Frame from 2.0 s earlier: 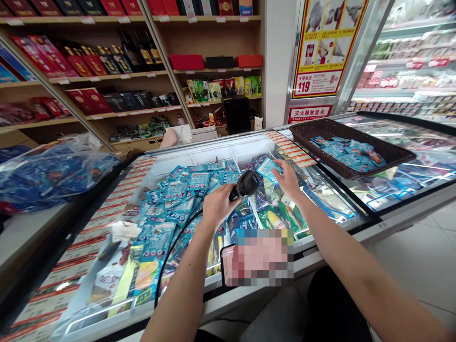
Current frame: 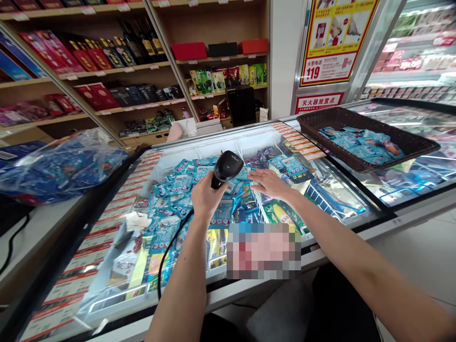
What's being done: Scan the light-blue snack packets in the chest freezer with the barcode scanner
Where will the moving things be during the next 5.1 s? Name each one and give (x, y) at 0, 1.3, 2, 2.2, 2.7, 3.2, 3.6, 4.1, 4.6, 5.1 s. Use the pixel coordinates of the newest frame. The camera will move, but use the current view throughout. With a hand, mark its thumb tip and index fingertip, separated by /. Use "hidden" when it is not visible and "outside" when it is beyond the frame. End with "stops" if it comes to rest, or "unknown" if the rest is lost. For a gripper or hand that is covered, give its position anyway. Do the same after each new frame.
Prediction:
black corded barcode scanner: (227, 167) (239, 177) (246, 180) (247, 180) (247, 180) (247, 180) (248, 179) (249, 178) (248, 178) (236, 174)
light-blue snack packet: (244, 175) (271, 174) (268, 172) (268, 172) (268, 172) (267, 171) (269, 167) (269, 167) (269, 166) (283, 166)
left hand: (226, 182)/(219, 177) (233, 190)/(229, 181) (239, 193)/(237, 183) (240, 193)/(238, 184) (241, 194)/(238, 184) (240, 194)/(238, 183) (242, 193)/(239, 183) (242, 193)/(238, 183) (241, 193)/(238, 183) (232, 189)/(227, 179)
right hand: (252, 188)/(248, 179) (277, 162)/(272, 161) (270, 168)/(268, 155) (270, 168)/(266, 154) (270, 168)/(266, 154) (269, 168)/(266, 154) (272, 165)/(269, 150) (273, 164)/(270, 149) (273, 164)/(271, 150) (286, 162)/(290, 154)

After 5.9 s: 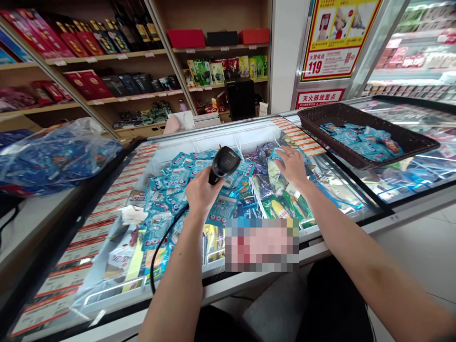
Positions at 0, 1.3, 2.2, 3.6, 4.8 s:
black corded barcode scanner: (224, 162) (239, 170) (242, 172) (233, 167) (216, 160)
light-blue snack packet: (281, 156) hidden (265, 160) (279, 157) (280, 158)
light-blue snack packet: (244, 168) hidden hidden hidden (234, 177)
left hand: (222, 178)/(215, 172) (231, 185)/(229, 174) (234, 186)/(232, 176) (230, 182)/(223, 171) (215, 177)/(207, 169)

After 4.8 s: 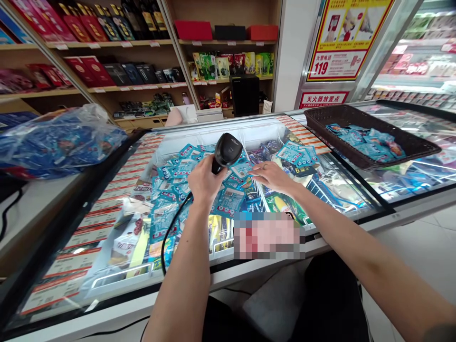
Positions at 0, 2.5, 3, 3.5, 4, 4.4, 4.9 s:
black corded barcode scanner: (227, 151) (248, 165) (243, 161) (238, 158) (228, 154) (229, 154) (234, 155)
light-blue snack packet: (243, 169) (275, 154) (289, 153) (291, 151) (295, 149) stops
light-blue snack packet: hidden hidden hidden hidden (241, 173) (241, 173) (252, 167)
left hand: (225, 168)/(218, 159) (241, 178)/(238, 169) (237, 175)/(233, 165) (233, 173)/(227, 163) (227, 168)/(218, 161) (228, 169)/(220, 161) (231, 170)/(223, 162)
right hand: (254, 179)/(248, 174) (279, 156)/(279, 148) (290, 155)/(293, 147) (285, 160)/(285, 151) (272, 164)/(268, 154) (255, 183)/(246, 176) (261, 172)/(257, 163)

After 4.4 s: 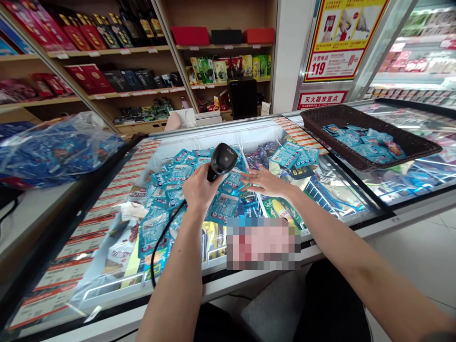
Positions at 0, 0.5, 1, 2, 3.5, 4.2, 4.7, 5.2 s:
black corded barcode scanner: (222, 160) (227, 161) (228, 161) (245, 169) (231, 163) (226, 161) (217, 158) (219, 160)
light-blue snack packet: (235, 180) (246, 172) (256, 166) (264, 159) (276, 154) (283, 156) (289, 155) (289, 155)
left hand: (221, 175)/(213, 167) (224, 176)/(216, 168) (224, 178)/(217, 168) (237, 184)/(235, 173) (226, 178)/(221, 168) (223, 177)/(216, 168) (217, 174)/(209, 167) (217, 175)/(210, 167)
right hand: (250, 189)/(241, 182) (255, 177)/(252, 167) (259, 177)/(262, 155) (266, 165)/(269, 166) (281, 160)/(288, 146) (283, 163)/(281, 158) (256, 178)/(250, 174) (247, 204)/(241, 202)

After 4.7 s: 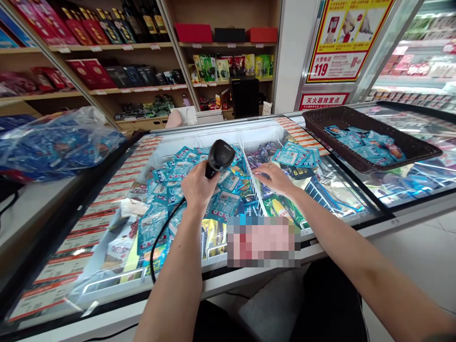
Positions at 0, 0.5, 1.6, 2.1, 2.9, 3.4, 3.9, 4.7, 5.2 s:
black corded barcode scanner: (219, 156) (221, 158) (235, 161) (238, 164) (243, 169) (245, 170) (245, 171) (243, 167) (236, 159)
light-blue snack packet: (226, 204) (226, 204) (263, 161) (265, 160) (265, 159) (265, 158) (265, 158) (278, 155) (286, 153)
left hand: (218, 172)/(211, 164) (219, 173)/(212, 165) (228, 177)/(223, 166) (232, 179)/(228, 168) (237, 182)/(233, 170) (237, 183)/(235, 172) (237, 183)/(236, 172) (237, 180)/(233, 169) (229, 174)/(224, 164)
right hand: (257, 177)/(252, 172) (248, 202)/(242, 200) (267, 163)/(268, 153) (268, 162)/(269, 155) (270, 159)/(271, 151) (271, 160)/(271, 152) (271, 160)/(271, 152) (283, 157)/(285, 148) (282, 161)/(276, 160)

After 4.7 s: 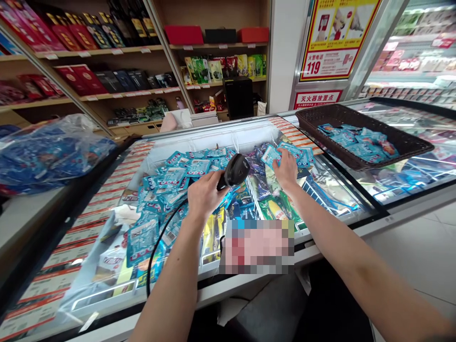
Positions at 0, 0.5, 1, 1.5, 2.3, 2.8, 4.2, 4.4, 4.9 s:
black corded barcode scanner: (235, 171) (227, 164) (204, 165) (190, 164) (185, 165) (203, 171) (225, 174) (229, 175) (233, 176)
light-blue snack packet: (271, 157) (280, 155) (281, 157) (281, 157) (281, 157) (281, 157) hidden hidden hidden
light-blue snack packet: hidden hidden hidden hidden (208, 166) (224, 176) (258, 165) stops
left hand: (229, 185)/(225, 173) (220, 179)/(215, 169) (200, 180)/(194, 171) (188, 179)/(182, 172) (184, 179)/(177, 173) (197, 185)/(193, 176) (215, 188)/(214, 178) (219, 190)/(218, 179) (224, 190)/(222, 180)
right hand: (276, 159)/(278, 150) (275, 163)/(270, 161) (261, 169)/(256, 164) (247, 175)/(242, 167) (204, 171)/(204, 161) (224, 178)/(222, 170) (262, 164)/(264, 155) (264, 163)/(267, 148) (262, 164)/(262, 151)

